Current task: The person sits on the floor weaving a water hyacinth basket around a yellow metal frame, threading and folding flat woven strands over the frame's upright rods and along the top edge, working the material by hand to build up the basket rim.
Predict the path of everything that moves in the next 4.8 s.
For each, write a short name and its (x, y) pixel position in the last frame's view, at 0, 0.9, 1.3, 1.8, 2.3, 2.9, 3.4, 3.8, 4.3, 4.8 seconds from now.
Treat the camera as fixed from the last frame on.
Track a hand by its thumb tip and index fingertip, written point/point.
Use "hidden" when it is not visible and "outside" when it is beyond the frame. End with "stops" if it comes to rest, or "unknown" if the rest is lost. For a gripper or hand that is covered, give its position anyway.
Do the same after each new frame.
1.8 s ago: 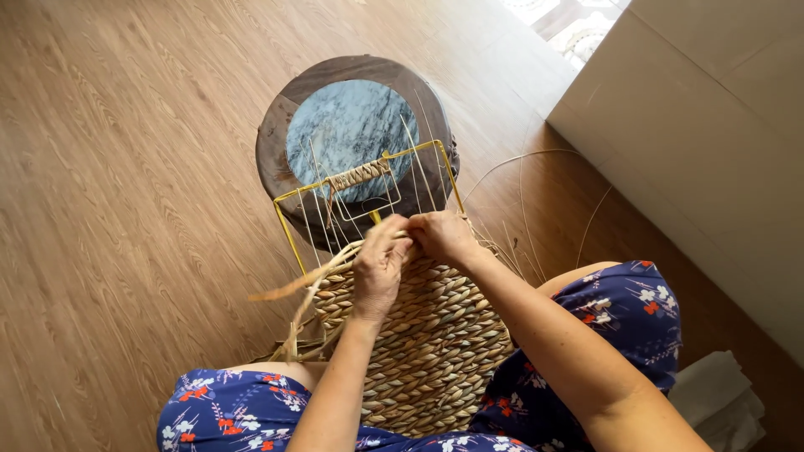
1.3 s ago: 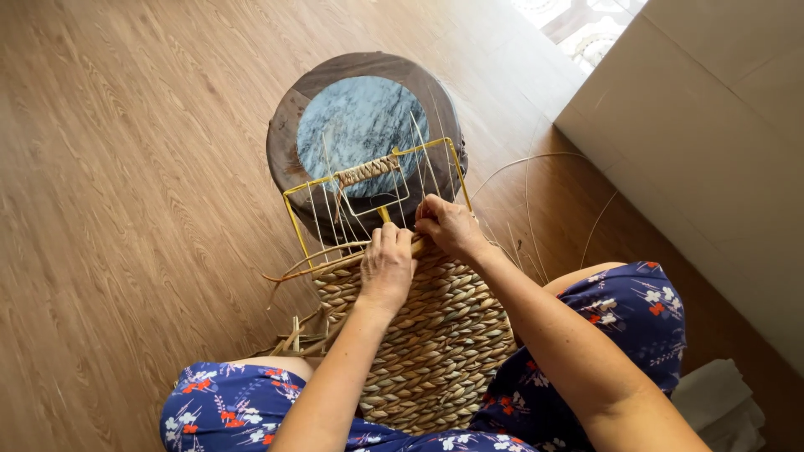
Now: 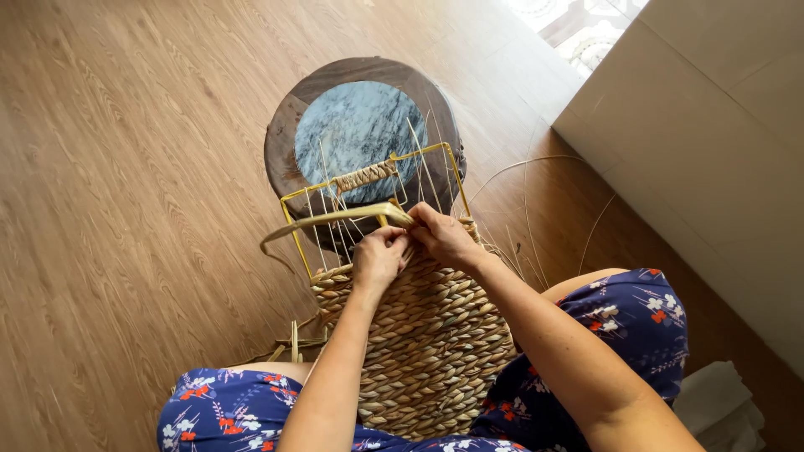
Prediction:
long water hyacinth strand: (327, 218) (301, 288) (295, 294) (310, 276) (292, 283) (312, 324) (396, 260) (393, 267) stops
thin short water hyacinth strand: (339, 302) (395, 342) (377, 369) (361, 279) (345, 190) (380, 202) (404, 212) (409, 233) (415, 215) (398, 226)
left hand: (406, 232)/(405, 234) (386, 245)/(393, 235) (393, 249)/(380, 236) (396, 262)/(389, 257) (394, 253)/(380, 236) (381, 235)/(380, 234) (385, 239)/(385, 242) (384, 235)/(382, 248) (379, 247)/(367, 250) (364, 241)/(362, 242)
right hand: (411, 226)/(410, 220) (407, 232)/(407, 225) (408, 239)/(402, 236) (411, 215)/(415, 212) (397, 234)/(400, 225) (406, 254)/(396, 234) (402, 229)/(405, 219) (400, 231)/(404, 226) (453, 191)/(446, 194) (457, 195)/(444, 200)

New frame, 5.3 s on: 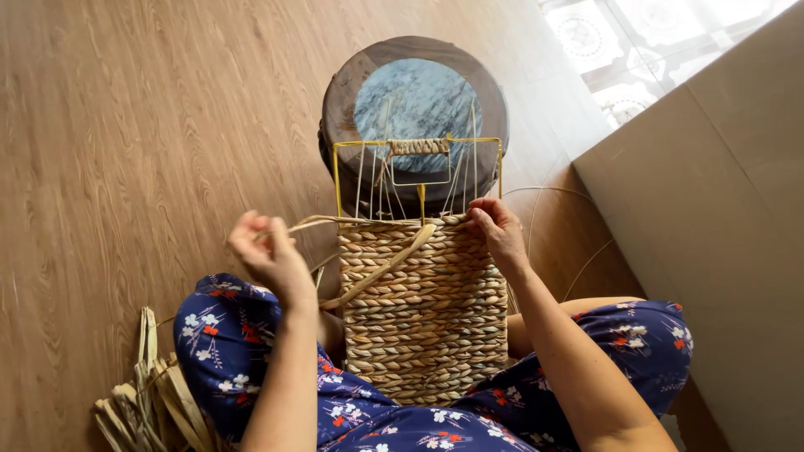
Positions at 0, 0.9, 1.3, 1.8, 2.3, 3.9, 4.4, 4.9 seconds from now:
long water hyacinth strand: (377, 274) (330, 162) (345, 77) (385, 229) (311, 259) (358, 266) stops
thin short water hyacinth strand: (324, 220) (328, 198) (326, 245) (314, 242) hidden (335, 238) stops
left hand: (273, 222)/(258, 216) (401, 219)/(393, 220) (409, 215)/(410, 215) (377, 242)/(362, 241) (382, 227)/(384, 231) (138, 257)/(142, 249) unknown
right hand: (475, 211)/(472, 206) (404, 213)/(407, 207) (411, 211)/(410, 209) (404, 214)/(410, 210) (415, 205)/(414, 206) (394, 220)/(392, 216) (396, 222)/(400, 219) (396, 222)/(400, 219)

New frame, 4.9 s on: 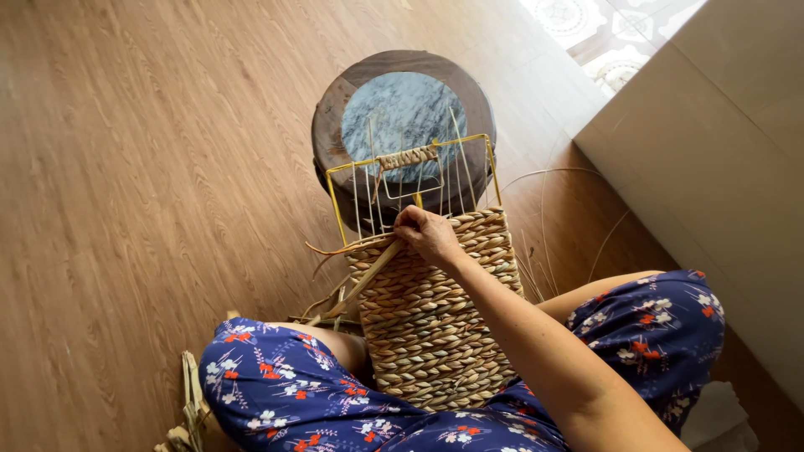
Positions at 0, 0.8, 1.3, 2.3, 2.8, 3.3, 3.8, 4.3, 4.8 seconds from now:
long water hyacinth strand: (369, 274) (368, 279) (371, 276) (377, 281) (392, 264) (365, 242) (367, 231) (322, 206) (245, 229)
thin short water hyacinth strand: (342, 250) (344, 251) (357, 248) (326, 240) (326, 235) (321, 238) (317, 241) (313, 244) hidden
wide flat water hyacinth strand: hidden (185, 246) (329, 201) (313, 269) (315, 269) (325, 297) (363, 254) (305, 273) (365, 261)
left hand: (221, 436)/(219, 421) (177, 293)/(193, 284) (337, 208)/(342, 172) (400, 240)/(396, 224) (397, 244)/(392, 229) (363, 250)/(367, 236) (355, 225)/(353, 240) (378, 225)/(380, 232) (333, 223)/(344, 202)
right hand: (396, 229)/(400, 225) (398, 230)/(400, 228) (399, 230)/(401, 228) (412, 249)/(414, 243) (402, 224)/(407, 219) (385, 244)/(383, 226) (384, 234)/(388, 231) (392, 226)/(393, 218) (384, 226)/(384, 228)

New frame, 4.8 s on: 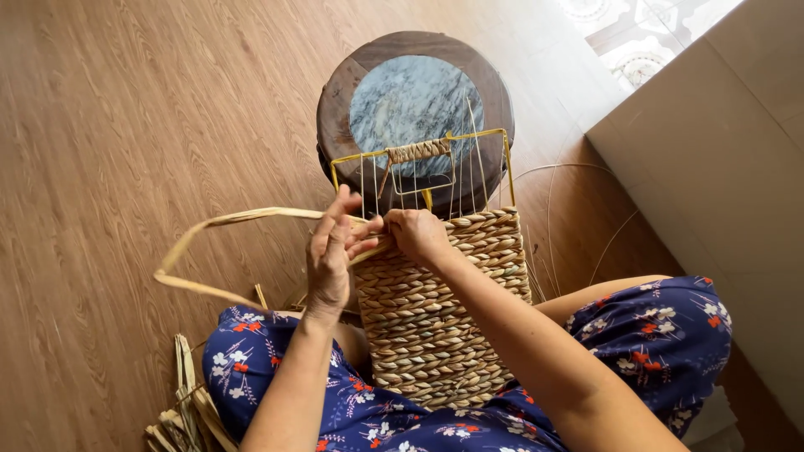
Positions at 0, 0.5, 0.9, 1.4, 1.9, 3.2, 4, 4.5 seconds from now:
long water hyacinth strand: (245, 216) (283, 256) (279, 260) (297, 233) (296, 231) (339, 245) (317, 197) (343, 246)
wide flat water hyacinth strand: (367, 254) (369, 244) (260, 280) (318, 189) (321, 180) (315, 291) (350, 258) (333, 269)
left hand: (340, 216)/(352, 193) (376, 251)/(360, 231) (361, 235)/(354, 228) (363, 222)/(368, 220) (373, 218)/(380, 221) (330, 250)/(324, 243) (330, 224)/(344, 228) (339, 232)/(329, 229)
right hand: (389, 218)/(388, 220) (388, 218)/(393, 211) (379, 232)/(374, 217) (379, 222)/(380, 213) (387, 219)/(388, 208) (365, 241)/(360, 221) (365, 218)/(365, 215) (357, 225)/(361, 219)

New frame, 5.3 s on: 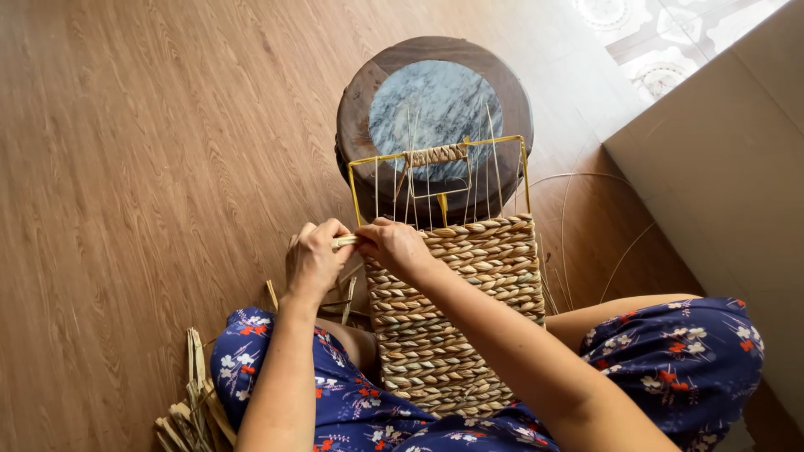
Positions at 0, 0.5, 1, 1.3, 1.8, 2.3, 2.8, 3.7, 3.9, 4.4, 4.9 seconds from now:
woven basket panel on yellow metal frame: (452, 301) (457, 302) (461, 304) (457, 302) (455, 303) (456, 300) (455, 300) (453, 303) (455, 305) (456, 309) (473, 305)
long water hyacinth strand: (344, 240) (358, 251) (357, 281) (355, 278) (353, 271) (312, 239) (356, 271) (360, 274) (362, 271) (376, 218) (390, 163)
wide flat water hyacinth strand: (348, 282) (334, 203) (336, 190) (304, 115) (376, 107) (307, 202) (306, 240) (294, 246) (300, 250) (315, 230) (312, 235)
left hand: (353, 243)/(344, 236) (367, 247)/(355, 248) (364, 229)/(371, 215) (362, 225)/(369, 217) (344, 223)/(347, 227) (241, 229)/(238, 235) (338, 259)/(347, 274) (352, 248)/(357, 244) (358, 248)/(368, 245) (356, 230)/(380, 228) (359, 225)/(384, 231)
right hand: (359, 247)/(358, 232) (371, 224)/(379, 213) (379, 255)/(372, 228) (375, 248)/(373, 239) (387, 238)/(378, 211) (386, 240)/(374, 216) (378, 233)/(367, 221) (336, 236)/(346, 234) (338, 231)/(341, 226) (369, 222)/(381, 199) (404, 237)/(400, 211)

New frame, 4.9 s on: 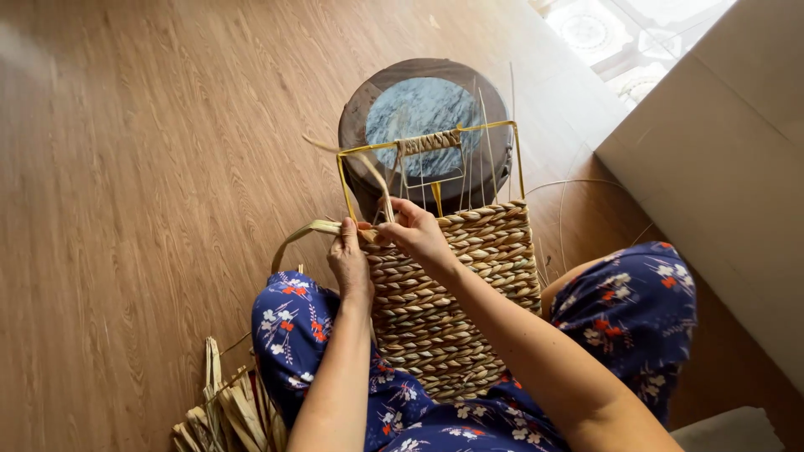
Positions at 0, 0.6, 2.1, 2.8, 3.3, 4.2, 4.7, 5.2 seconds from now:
long water hyacinth strand: (367, 163) (428, 239) (518, 220) (436, 294) (476, 313) (438, 308) stops
wide flat water hyacinth strand: (301, 231) (310, 224) (294, 178) (287, 201) (298, 232) (329, 182) (462, 205) (440, 213)
left hand: (344, 220)/(367, 226) (341, 213)/(364, 215) (359, 209)/(350, 208) (347, 211)/(342, 208) (359, 203)/(360, 206) (372, 210)/(373, 200) (372, 203)/(380, 204) (378, 200)/(378, 199)
right hand: (381, 224)/(378, 205) (472, 240)/(458, 237) (537, 210)/(528, 207) (463, 333)/(449, 326) (412, 257)/(419, 253) (390, 214)/(373, 195) (463, 211)/(469, 205) (428, 241)/(453, 238)

